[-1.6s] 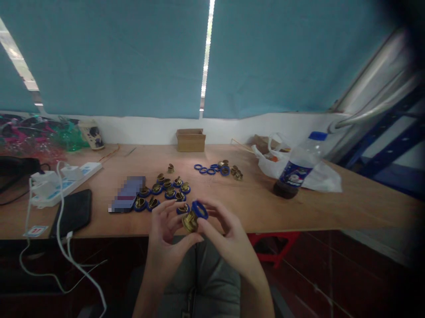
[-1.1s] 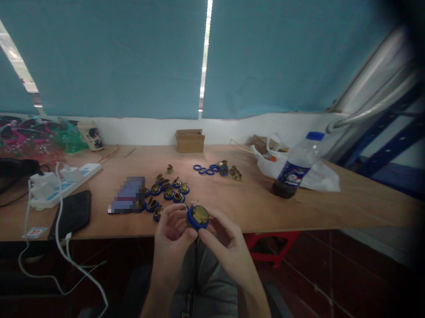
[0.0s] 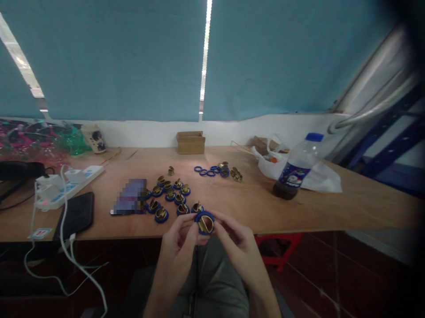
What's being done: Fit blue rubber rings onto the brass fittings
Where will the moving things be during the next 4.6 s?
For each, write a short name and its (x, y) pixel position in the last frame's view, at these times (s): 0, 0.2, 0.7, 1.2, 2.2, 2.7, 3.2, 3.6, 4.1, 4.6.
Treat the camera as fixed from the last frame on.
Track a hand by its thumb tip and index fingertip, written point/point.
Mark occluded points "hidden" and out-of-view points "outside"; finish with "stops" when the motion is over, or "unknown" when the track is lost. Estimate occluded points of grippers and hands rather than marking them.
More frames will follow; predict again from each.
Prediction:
brass fitting: (206, 225) (205, 229) (207, 231) (208, 226) (209, 236) (205, 230) (203, 225) (202, 226) (204, 237) (194, 219)
blue rubber ring: (205, 222) (205, 226) (205, 227) (208, 223) (208, 229) (205, 223) (203, 227) (203, 230) (207, 231) (194, 222)
left hand: (201, 221)/(204, 217) (200, 223)/(202, 222) (203, 224)/(201, 227) (204, 222)/(204, 220) (203, 228)/(206, 229) (200, 225)/(204, 221) (204, 231)/(195, 217) (203, 232)/(194, 222) (202, 227)/(201, 230) (189, 217)/(183, 206)
right hand: (213, 223)/(205, 209) (213, 226)/(204, 212) (213, 225)/(203, 215) (218, 229)/(213, 210) (216, 228)/(206, 222) (217, 225)/(207, 219) (216, 226)/(208, 212) (215, 229)/(207, 222) (218, 230)/(208, 234) (205, 223)/(201, 221)

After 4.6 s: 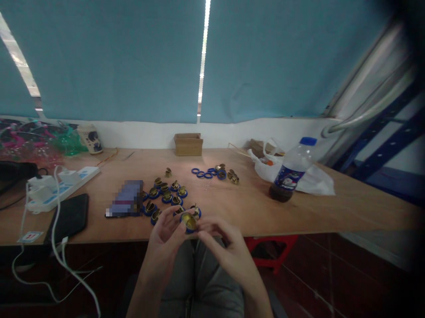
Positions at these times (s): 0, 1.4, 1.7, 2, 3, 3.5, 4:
brass fitting: (190, 222) (183, 217) (186, 220) (191, 225) (195, 239) (197, 241) (200, 244)
blue rubber ring: (190, 224) (183, 218) (185, 220) (189, 225) (194, 239) (193, 242) (195, 246)
left hand: (185, 219)/(180, 208) (181, 216)/(178, 208) (184, 220)/(176, 209) (189, 232)/(179, 212) (201, 253)/(192, 220) (197, 251)/(197, 230) (196, 254)/(204, 234)
right hand: (202, 225)/(198, 223) (206, 184)/(208, 182) (204, 181)/(205, 183) (207, 211)/(209, 226) (216, 234)/(207, 246) (209, 234)/(207, 254) (205, 238)/(212, 257)

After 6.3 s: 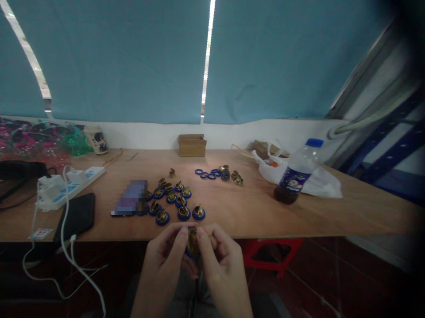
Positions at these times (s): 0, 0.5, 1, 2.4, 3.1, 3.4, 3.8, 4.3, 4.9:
brass fitting: (193, 242) (196, 237) (191, 230) (186, 227) (176, 212) stops
blue rubber ring: (190, 243) (194, 235) (188, 229) (186, 230) (176, 216) stops
blue rubber ring: (225, 177) (225, 177) (225, 177) (225, 177) (224, 172) (225, 172) (213, 194) (200, 224) (196, 230)
left hand: (189, 228)/(196, 228) (191, 231)/(198, 222) (191, 235)/(191, 220) (190, 229)/(187, 225) (180, 216)/(176, 211) (183, 217)/(181, 216) (191, 217)/(192, 215) (192, 221)/(195, 212) (200, 235)/(192, 227)
right hand: (198, 228)/(195, 250) (205, 233)/(204, 249) (194, 251)/(191, 250) (228, 212)/(224, 218) (222, 173)/(226, 169) (224, 174)/(227, 171) (206, 202)/(210, 191) (205, 222)/(203, 204) (237, 181)/(239, 179)

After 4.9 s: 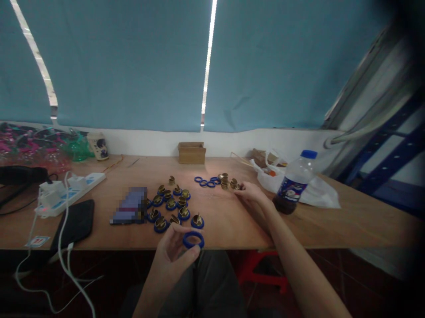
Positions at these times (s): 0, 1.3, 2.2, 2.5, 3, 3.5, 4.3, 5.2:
blue rubber ring: (193, 240) (214, 251) (215, 252) (216, 256) (215, 263) (216, 258) (222, 260) (196, 245)
brass fitting: (240, 187) (215, 245) (214, 252) (214, 256) (214, 260) (214, 257) (219, 260) (195, 241)
left hand: (198, 245)/(191, 236) (219, 259)/(206, 233) (207, 253)/(210, 233) (209, 260)/(211, 246) (212, 266)/(211, 250) (214, 261)/(208, 249) (213, 257)/(214, 254) (200, 243)/(196, 231)
right hand: (236, 190)/(238, 188) (215, 257)/(205, 230) (222, 247)/(207, 229) (221, 250)/(206, 237) (221, 248)/(205, 247) (223, 259)/(201, 242) (227, 264)/(204, 246) (208, 228)/(206, 229)

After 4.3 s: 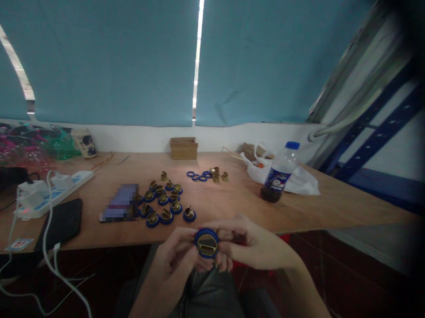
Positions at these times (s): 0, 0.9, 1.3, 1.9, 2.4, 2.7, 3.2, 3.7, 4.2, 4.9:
blue rubber ring: (207, 243) (185, 233) (181, 236) (201, 256) (186, 235) (188, 241) (190, 249) (190, 251) (194, 255) (193, 254)
brass fitting: (207, 246) (185, 231) (181, 233) (202, 252) (186, 234) (190, 239) (193, 247) (194, 250) (196, 255) (194, 254)
left hand: (201, 244)/(203, 241) (190, 232)/(186, 222) (188, 243)/(181, 222) (208, 267)/(206, 241) (192, 244)/(184, 226) (195, 250)/(185, 228) (194, 258)/(189, 231) (196, 261)/(191, 235) (200, 265)/(199, 239) (198, 262)/(199, 236)
right hand: (214, 248)/(193, 234) (198, 218)/(196, 219) (200, 189)/(202, 185) (196, 188)/(197, 183) (204, 177)/(203, 183) (211, 220)/(207, 230) (202, 234)/(201, 247) (206, 241)/(207, 248) (206, 253)/(209, 253) (197, 263)/(205, 259)

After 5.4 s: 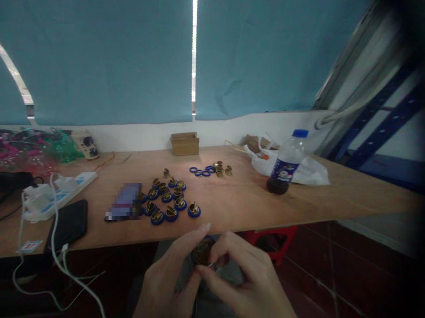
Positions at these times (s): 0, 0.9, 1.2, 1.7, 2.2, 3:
blue rubber ring: (203, 252) (206, 248) (204, 246) (205, 247) (191, 241) (179, 226)
brass fitting: (202, 254) (203, 254) (200, 251) (200, 255) (194, 239) (178, 225)
left hand: (192, 261)/(205, 231) (191, 256)/(208, 240) (188, 255)/(201, 235) (198, 258)/(204, 237) (195, 243)/(188, 215) (184, 228)/(182, 216)
right hand: (201, 263)/(214, 270) (209, 261)/(212, 278) (200, 257)/(205, 269) (207, 242)/(216, 249) (208, 221)/(210, 225) (213, 212)/(214, 222)

